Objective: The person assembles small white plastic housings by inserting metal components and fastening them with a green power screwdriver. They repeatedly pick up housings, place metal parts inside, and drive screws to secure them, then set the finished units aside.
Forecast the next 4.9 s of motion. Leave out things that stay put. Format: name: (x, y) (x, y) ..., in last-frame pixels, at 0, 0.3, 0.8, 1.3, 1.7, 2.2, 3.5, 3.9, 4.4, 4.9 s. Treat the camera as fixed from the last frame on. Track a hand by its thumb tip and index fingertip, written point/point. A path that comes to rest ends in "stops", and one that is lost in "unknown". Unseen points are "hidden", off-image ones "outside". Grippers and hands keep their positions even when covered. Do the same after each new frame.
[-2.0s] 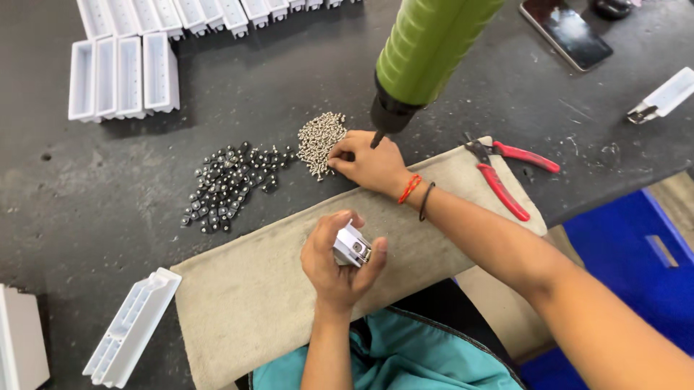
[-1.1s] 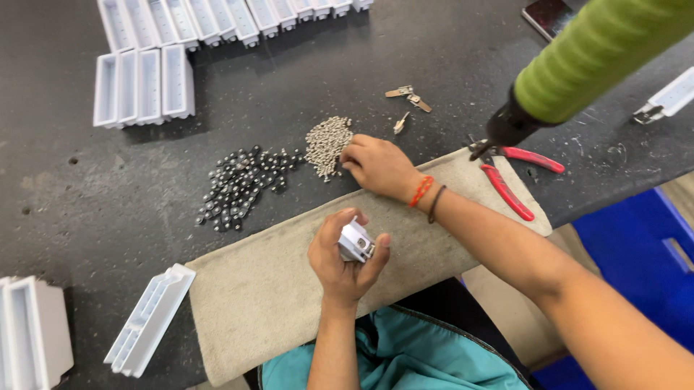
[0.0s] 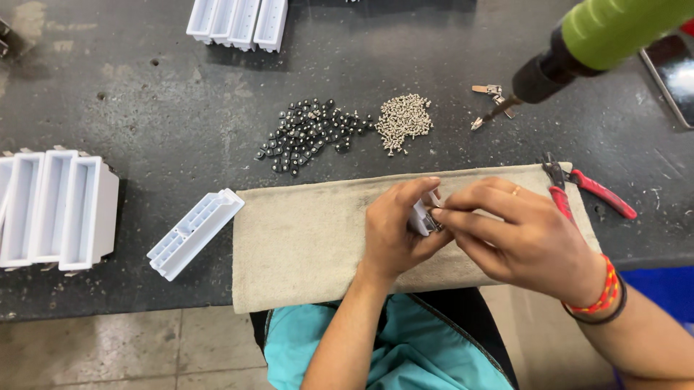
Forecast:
green power screwdriver: (607, 38) (607, 38) (607, 38) (666, 103) (598, 207) (588, 207) (584, 118) (599, 67) (616, 8) (616, 8)
white plastic housing with metal clips: (425, 216) (425, 213) (424, 211) (427, 210) (428, 209) (430, 209) (411, 199) (124, 130) (102, 211) (102, 211)
left hand: (455, 220)/(435, 179) (459, 220)/(434, 177) (457, 214)/(434, 174) (463, 210)/(436, 173) (462, 212)/(438, 174) (469, 215)/(440, 173) (436, 206)/(397, 154) (159, 141)/(108, 119) (168, 153)/(142, 132) (280, 66)/(240, 11)
right hand: (455, 234)/(440, 215) (465, 238)/(442, 220) (460, 223)/(447, 217) (636, 98)/(646, 60) (627, 205)/(626, 176) (646, 206)/(643, 168) (597, 142)/(575, 127) (505, 188)/(499, 184) (487, 203)/(482, 191) (479, 211)/(472, 205)

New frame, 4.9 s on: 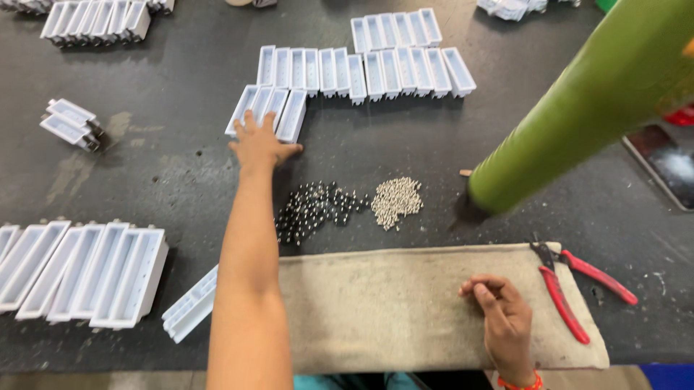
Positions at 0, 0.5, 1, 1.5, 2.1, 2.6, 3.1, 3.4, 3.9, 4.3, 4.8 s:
white plastic housing: (292, 115) (291, 114) (313, 124) (347, 129) (402, 287) (415, 321) (413, 331) (415, 333) (405, 315) stops
group of three white plastic housings: (256, 108) (257, 108) (279, 119) (310, 128) (310, 151) stops
left hand: (300, 152)/(271, 112) (299, 149)/(281, 114) (315, 160)/(302, 123) (341, 154)/(334, 146) (351, 262)/(360, 272) (397, 338)/(391, 293) (423, 306)/(407, 265) (441, 389)/(408, 299) (446, 350)/(404, 284) (434, 349)/(398, 289) (403, 330)/(382, 283)
right hand: (482, 289)/(474, 282) (485, 295)/(477, 286) (477, 293)/(470, 288) (463, 287)/(455, 285) (462, 289)/(454, 289) (445, 308)/(449, 290) (436, 325)/(445, 324) (438, 326)/(436, 315) (439, 324)/(434, 311) (430, 326)/(430, 312) (520, 320)/(496, 288)

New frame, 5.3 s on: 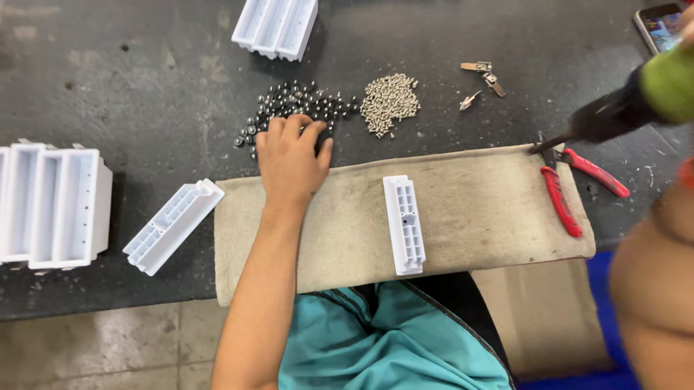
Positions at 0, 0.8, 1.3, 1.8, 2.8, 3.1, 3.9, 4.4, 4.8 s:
green power screwdriver: (656, 92) (568, 193) (564, 204) (567, 202) (548, 188) (572, 173) (584, 168) (672, 95) (672, 95)
small black metal fasteners: hidden hidden hidden hidden hidden (338, 121) (412, 213) (406, 214) (406, 214)
left hand: (328, 139)/(322, 126) (342, 126)/(335, 120) (349, 128)/(344, 117) (352, 127)/(347, 118) (345, 126)/(341, 118) (339, 129)/(335, 118) (404, 228)/(406, 215) (377, 139)/(363, 130) (385, 143)/(368, 141)
right hand: outside (567, 183)/(563, 158) (553, 206)/(548, 169) (554, 199)/(548, 166) (502, 179)/(514, 146) (530, 178)/(539, 146) (607, 200)/(556, 144) outside outside

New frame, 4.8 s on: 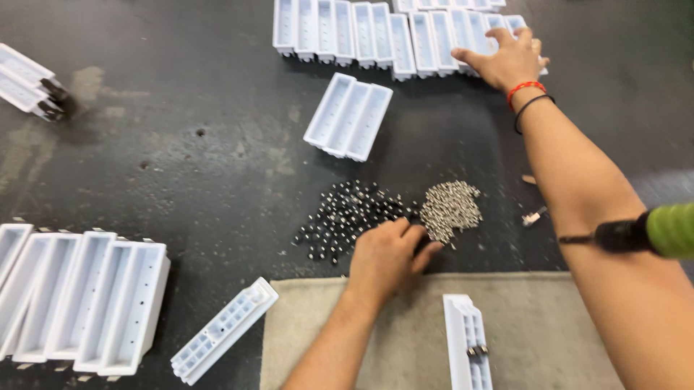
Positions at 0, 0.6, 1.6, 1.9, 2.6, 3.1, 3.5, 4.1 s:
row of five white plastic housings: (490, 41) (488, 45) (595, 164) (648, 195) outside outside stops
left hand: (438, 246)/(419, 239) (437, 242)/(418, 236) (421, 239)/(402, 228) (409, 237)/(393, 225) (386, 234)/(375, 226) (342, 223)/(331, 214) (332, 221)/(321, 212) (349, 215)/(344, 208)
right hand: (451, 54)/(487, 33) (459, 67)/(489, 55) (586, 167)/(622, 165) (624, 185)/(661, 175) outside outside outside outside

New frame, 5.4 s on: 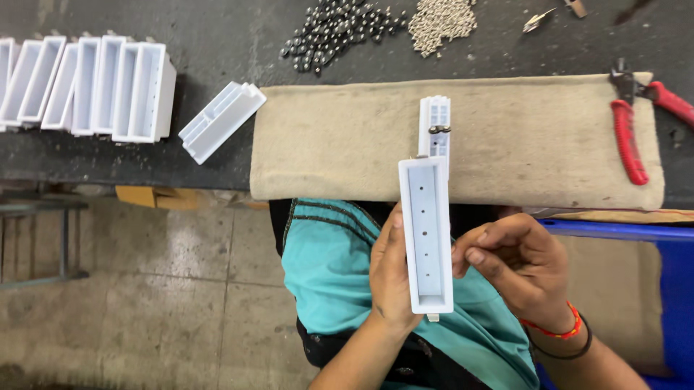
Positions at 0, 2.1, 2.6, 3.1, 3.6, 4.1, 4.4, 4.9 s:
right hand: (478, 253)/(486, 241) (520, 165)/(524, 161) (543, 150)/(544, 149) outside outside outside outside outside

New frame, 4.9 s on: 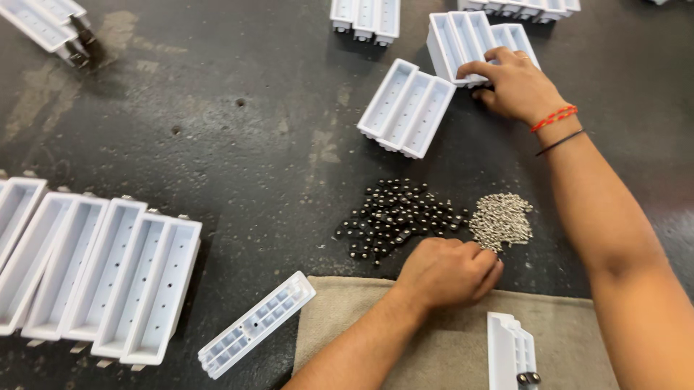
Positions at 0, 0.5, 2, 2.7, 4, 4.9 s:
row of five white plastic housings: (480, 49) (609, 116) outside outside outside outside
left hand: (499, 263)/(476, 272) (480, 262)/(458, 267) (426, 233)/(407, 234) (411, 227)/(399, 228) (379, 229)/(368, 216) (420, 248)/(410, 238)
right hand: (479, 97)/(461, 75) (570, 156)/(569, 138) outside outside outside outside

